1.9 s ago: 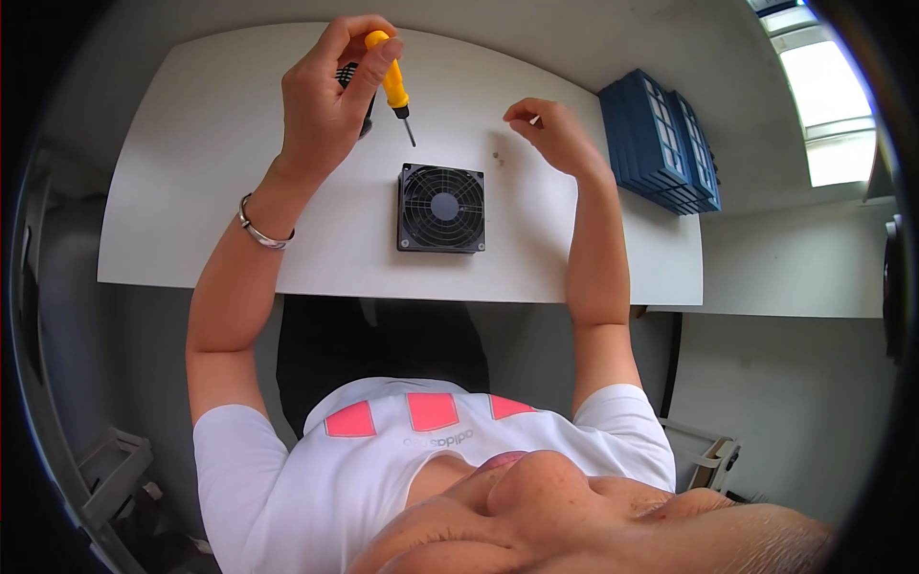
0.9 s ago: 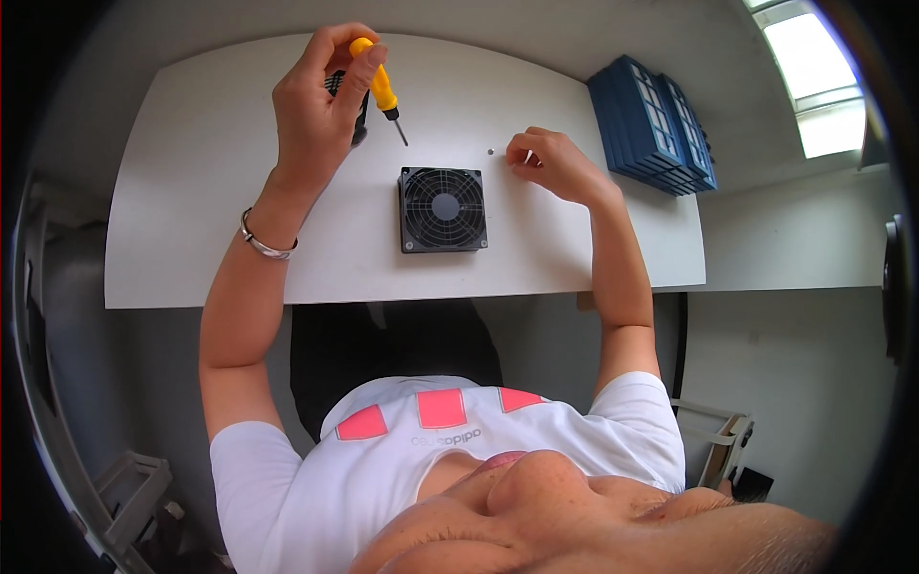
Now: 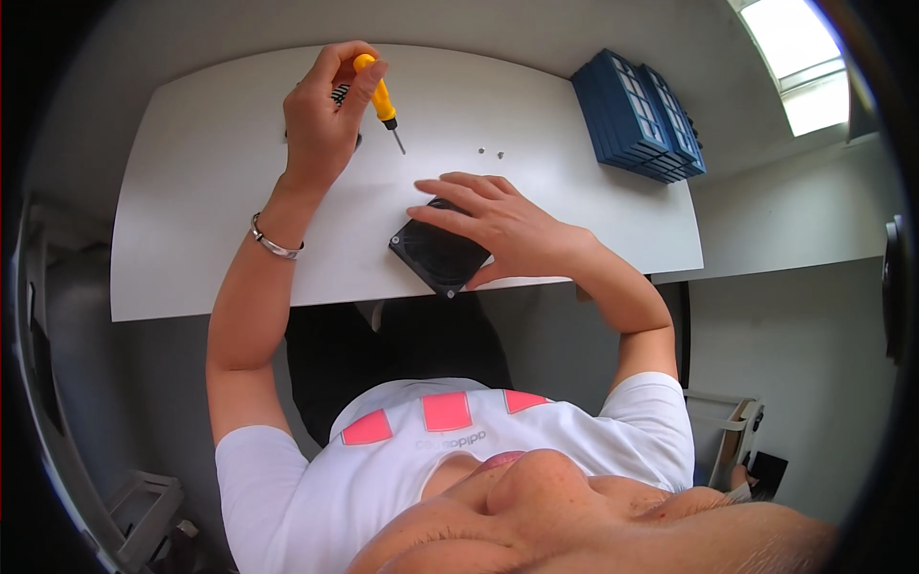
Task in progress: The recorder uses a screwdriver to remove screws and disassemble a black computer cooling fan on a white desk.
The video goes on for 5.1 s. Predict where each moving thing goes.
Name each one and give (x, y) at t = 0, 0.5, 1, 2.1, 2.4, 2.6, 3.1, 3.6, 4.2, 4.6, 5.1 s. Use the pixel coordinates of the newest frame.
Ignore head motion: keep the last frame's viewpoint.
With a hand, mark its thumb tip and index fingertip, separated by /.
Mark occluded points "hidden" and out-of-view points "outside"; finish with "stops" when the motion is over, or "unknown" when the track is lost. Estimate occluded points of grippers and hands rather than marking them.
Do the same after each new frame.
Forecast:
yellow-handled screwdriver: (382, 103) (379, 110) (388, 116) (371, 116) (365, 111) (362, 107) (378, 116) (397, 115) (407, 122) (411, 118) (422, 122)
black cooling fan: (442, 247) (437, 206) (428, 211) (419, 215) stops
black fan grille: (444, 245) (441, 204) (432, 209) (422, 214) stops
small silver screw: (396, 240) (420, 154) stops
small silver screw: (451, 293) (405, 226) stops
left hand: (385, 72)/(375, 64) (375, 81)/(362, 74) (387, 98)/(373, 83) (365, 81)/(355, 74) (351, 73)/(342, 69) (342, 63)/(336, 62) (373, 84)/(360, 72) (395, 97)/(393, 69) (413, 118)/(416, 76) (423, 108)/(423, 79) (427, 119)/(443, 92)
right hand: (468, 277)/(417, 210) (431, 248)/(442, 154) (425, 253)/(434, 156) (417, 254)/(427, 164) stops

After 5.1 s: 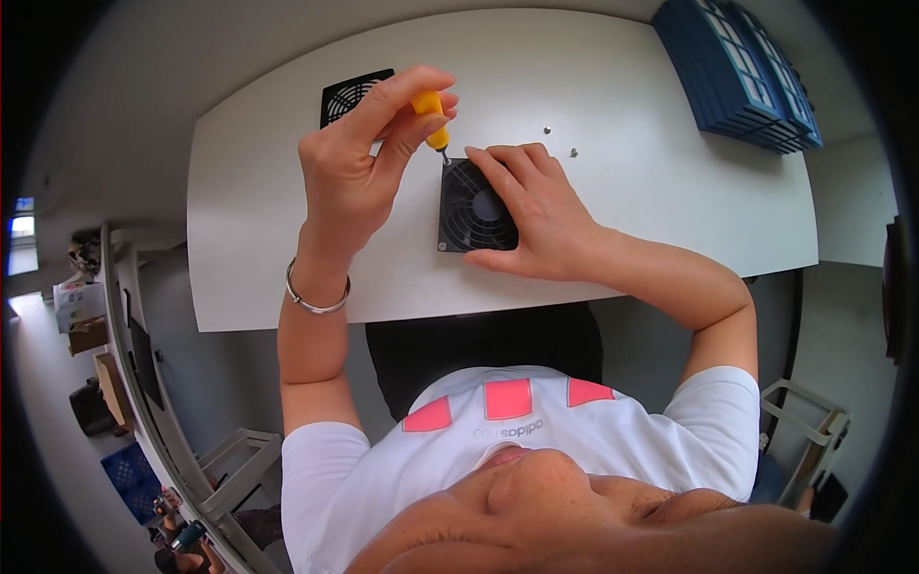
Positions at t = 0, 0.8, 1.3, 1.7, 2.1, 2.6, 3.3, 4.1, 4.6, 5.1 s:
yellow-handled screwdriver: (434, 126) (426, 127) (448, 122) (431, 128) (426, 125) (432, 137) (465, 118) (473, 91) (439, 129) (439, 119)
left hand: (440, 120)/(452, 81) (401, 101)/(434, 61) (469, 115)/(457, 94) (434, 114)/(448, 79) (446, 94)/(413, 90) (445, 95)/(450, 71) (479, 118)/(471, 90) (479, 104)/(489, 59) (461, 64)/(429, 70) (447, 102)/(422, 96)

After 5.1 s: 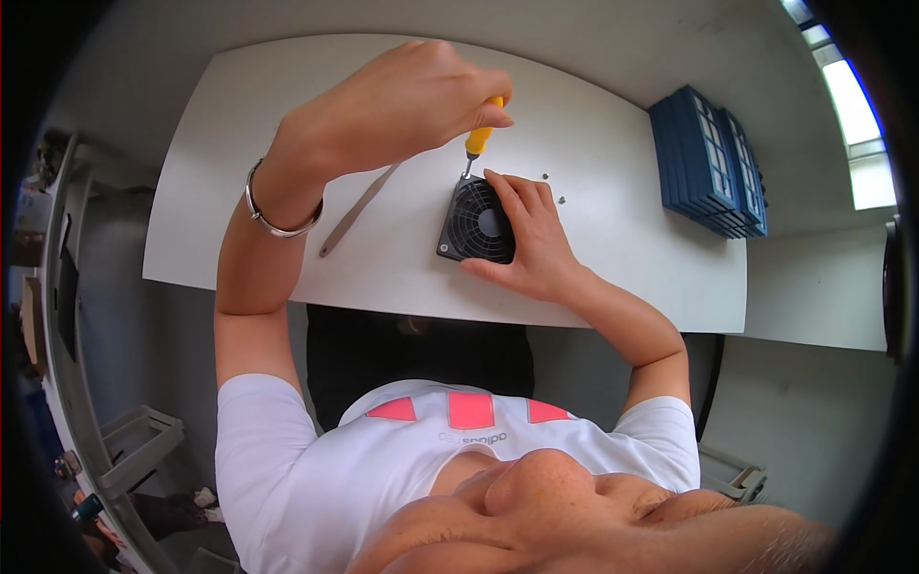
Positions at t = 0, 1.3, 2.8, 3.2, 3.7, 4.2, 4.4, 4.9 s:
yellow-handled screwdriver: (480, 136) (477, 149) (496, 131) (474, 127) (467, 129) (513, 141) (499, 132) (483, 153)
black cooling fan: (481, 222) (482, 223) (478, 224) (466, 236) (468, 227) (476, 231) (477, 234) (479, 237)
black fan grille: (488, 222) (489, 222) (486, 225) (469, 235) (472, 228) (478, 230) stops
small silver screw: (465, 178) (454, 181) (490, 154) (587, 124) (576, 166) (523, 174) (518, 170) (504, 158)
left hand: (496, 125)/(471, 112) (535, 111)/(513, 96) (527, 122)/(479, 107) (490, 103)/(489, 97) (457, 106)/(495, 97) (530, 164)/(515, 135) (519, 153)/(507, 125) (502, 143)/(504, 123)
right hand: (467, 264)/(491, 173) (471, 265)/(491, 172) (466, 268)/(489, 174) (454, 280)/(479, 181) (453, 271)/(481, 179) (457, 202)/(464, 172) (448, 186)/(458, 174) (454, 188)/(463, 179)

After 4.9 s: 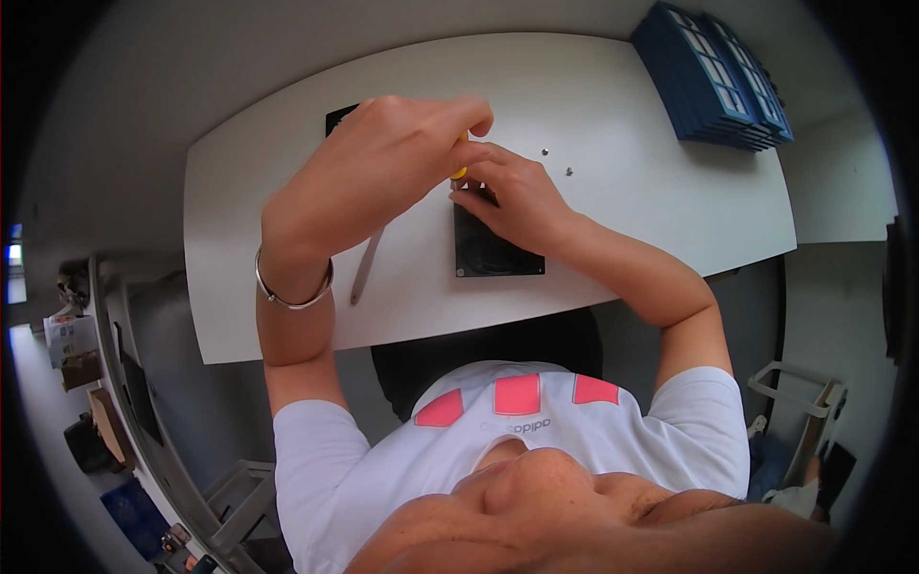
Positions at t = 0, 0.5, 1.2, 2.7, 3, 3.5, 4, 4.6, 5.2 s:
yellow-handled screwdriver: (459, 166) (450, 157) (460, 164) (453, 151) (433, 147) (429, 134) (414, 150) (409, 166) (453, 173)
small silver screw: (454, 196) (445, 195) hidden hidden (468, 172) (570, 147) (566, 164) stops
small silver screw: (459, 271) (459, 271) (459, 271) (459, 271) (459, 271) (459, 271) (459, 271) (433, 236) (452, 204)
left hand: (475, 148)/(469, 127) (475, 143)/(441, 130) (486, 145)/(470, 122) (468, 144)/(438, 128) (449, 131)/(417, 118) (437, 113)/(404, 107) (437, 127)/(401, 117) (433, 151)/(399, 130) (474, 165)/(444, 144)
right hand: (456, 196)/(462, 184) (460, 194)/(466, 184) (461, 196)/(464, 184) (460, 192)/(461, 182) (476, 171)/(478, 161) (574, 143)/(575, 139) (539, 274)/(460, 242) (514, 287)/(453, 204) (527, 277)/(489, 178)

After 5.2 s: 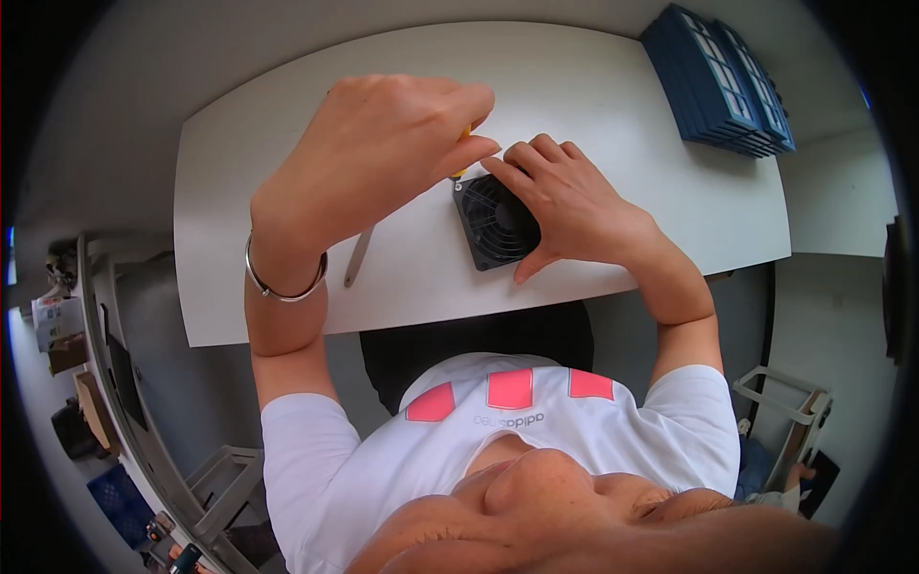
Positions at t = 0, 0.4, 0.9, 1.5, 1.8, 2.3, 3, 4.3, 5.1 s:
yellow-handled screwdriver: (461, 155) (463, 153) (464, 161) (458, 176) (463, 174) (471, 170) (463, 169) hidden (471, 175)
left hand: (483, 148)/(454, 124) (484, 142)/(457, 119) (477, 138)/(460, 122) (446, 179)/(468, 155) (467, 176)/(471, 154) (472, 154)/(479, 135) (465, 151)/(467, 123) (488, 146)/(499, 128) (483, 169)/(487, 148)
right hand: (525, 267)/(493, 164) (518, 268)/(480, 163) (476, 209)/(466, 177) (459, 190)/(461, 178) (462, 189)/(464, 178) (459, 190)/(462, 178) (460, 187)/(458, 173) (463, 188)/(463, 173) (471, 189)/(470, 173)

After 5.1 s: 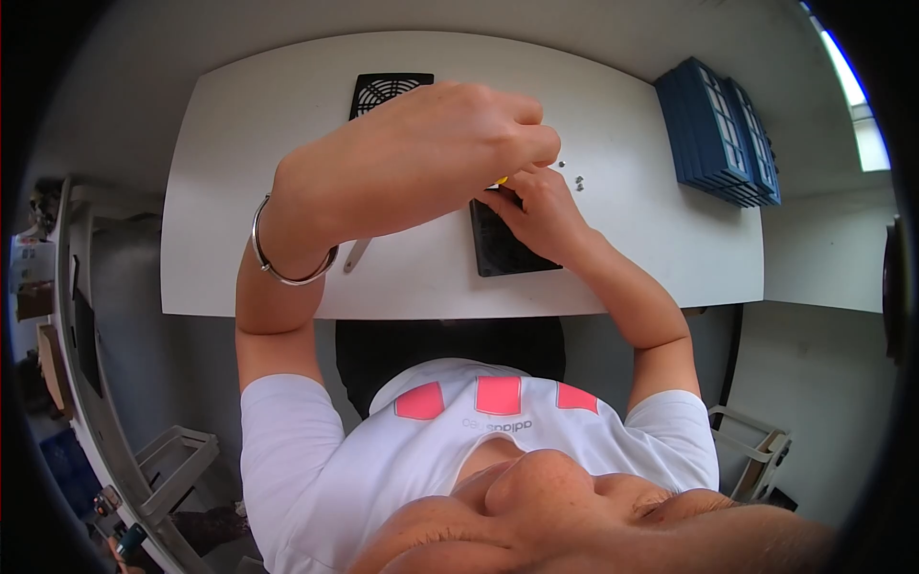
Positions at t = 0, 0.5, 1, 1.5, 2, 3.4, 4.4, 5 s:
yellow-handled screwdriver: (501, 179) hidden hidden hidden (537, 149) hidden (471, 122) (438, 36)
black fan grille: (518, 232) (518, 232) (520, 231) (520, 230) (521, 231) (524, 231) (560, 207) (548, 215)
small silver screw: hidden hidden hidden hidden hidden (484, 185) (569, 158) hidden
left hand: (513, 175)/(521, 157) (543, 177)/(495, 137) (526, 162)/(506, 135) (527, 170)/(493, 135) (544, 177)/(514, 140) unknown
right hand: (481, 196)/(483, 181) (478, 196)/(478, 177) (481, 193)/(482, 178) (480, 196)/(482, 176) (479, 197)/(480, 174) (490, 190)/(490, 181) (585, 149)/(580, 145) (579, 231)/(534, 189)

